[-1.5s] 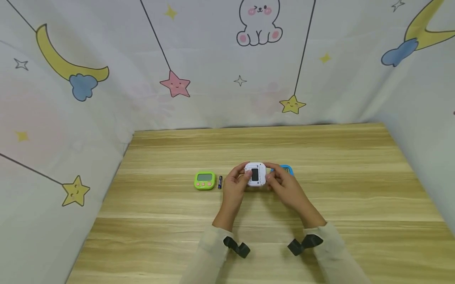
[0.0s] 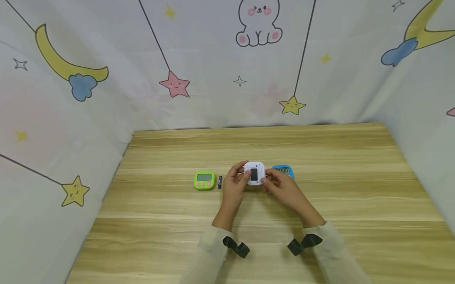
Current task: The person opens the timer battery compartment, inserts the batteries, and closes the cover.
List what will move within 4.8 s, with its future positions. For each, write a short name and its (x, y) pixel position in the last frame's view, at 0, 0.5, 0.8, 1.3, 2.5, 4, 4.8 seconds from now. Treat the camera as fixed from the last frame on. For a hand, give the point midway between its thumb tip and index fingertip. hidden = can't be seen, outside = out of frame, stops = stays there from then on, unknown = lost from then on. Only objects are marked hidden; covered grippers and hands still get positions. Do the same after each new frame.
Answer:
left hand: (245, 166) (245, 166) (246, 166) (247, 166) (253, 170) (233, 168) (211, 177)
right hand: (257, 176) (257, 174) (259, 172) (259, 170) (262, 171) (254, 178) (247, 178)

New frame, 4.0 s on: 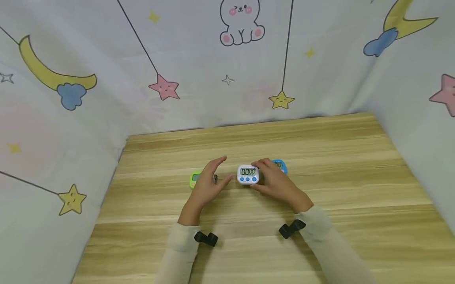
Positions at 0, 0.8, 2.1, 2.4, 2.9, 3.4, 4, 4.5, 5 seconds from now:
white digital timer: (248, 174) (240, 177) (241, 182) (241, 182) (241, 182) (241, 182) hidden hidden hidden
green digital timer: (196, 178) (202, 180) (227, 163) (235, 167) (240, 166) (246, 166) (247, 176) stops
green battery cover: hidden hidden hidden hidden (243, 172) (253, 169) (255, 176) stops
left hand: (225, 166) (206, 176) (225, 162) (232, 164) (236, 164) (236, 163) (240, 169) stops
right hand: (246, 175) (240, 175) (236, 172) (237, 172) (245, 166) (251, 162) (248, 165) stops

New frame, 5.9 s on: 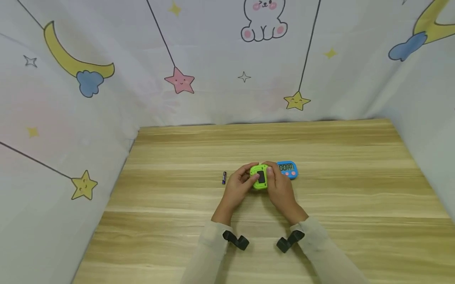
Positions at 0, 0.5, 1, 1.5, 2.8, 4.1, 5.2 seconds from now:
green digital timer: (260, 177) (260, 176) (260, 176) (261, 177) (259, 175) (244, 164) (236, 161)
green battery cover: (267, 177) (268, 174) (268, 175) (270, 174) (272, 174) (250, 194) (252, 205)
left hand: (254, 168) (253, 168) (253, 168) (254, 168) (252, 166) (235, 157) (228, 154)
right hand: (261, 166) (259, 166) (259, 167) (260, 167) (264, 167) (244, 187) (242, 196)

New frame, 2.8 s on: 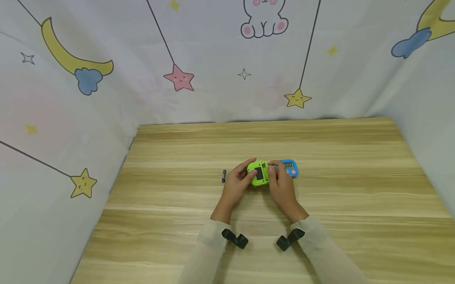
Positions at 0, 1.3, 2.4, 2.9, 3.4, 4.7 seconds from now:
green digital timer: (259, 174) (243, 162) (235, 159) (219, 157) (216, 155) (221, 157)
small dark battery: (224, 176) (224, 176) (224, 176) (224, 176) (224, 177) (248, 168)
green battery cover: (272, 173) (249, 193) (252, 204) stops
left hand: (252, 164) (234, 156) (227, 152) (210, 149) (207, 149) (212, 150)
right hand: (264, 165) (244, 185) (241, 194) (234, 189) (220, 177) (239, 168)

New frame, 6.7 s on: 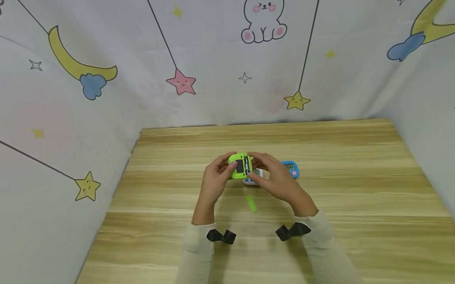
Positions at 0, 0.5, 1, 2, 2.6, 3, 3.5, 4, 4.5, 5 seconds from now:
green digital timer: (240, 166) (241, 166) (243, 168) (235, 163) (237, 164) (238, 164) (239, 165) (243, 166) (249, 169) (252, 169)
small dark battery: (247, 165) (247, 165) (249, 166) (242, 162) (244, 163) (245, 164) (246, 164) (250, 166) (256, 168) hidden
green battery cover: (252, 204) (252, 204) (252, 204) (250, 202) (251, 203) (249, 201) (252, 189) (259, 171) (261, 168) (262, 168)
left hand: (232, 158) (233, 158) (235, 159) (227, 154) (229, 155) (230, 155) (231, 156) (236, 158) (242, 159) (245, 159)
right hand: (244, 164) (244, 163) (245, 164) (244, 197) (246, 201) (245, 199) (248, 185) (256, 169) (258, 164) (258, 164)

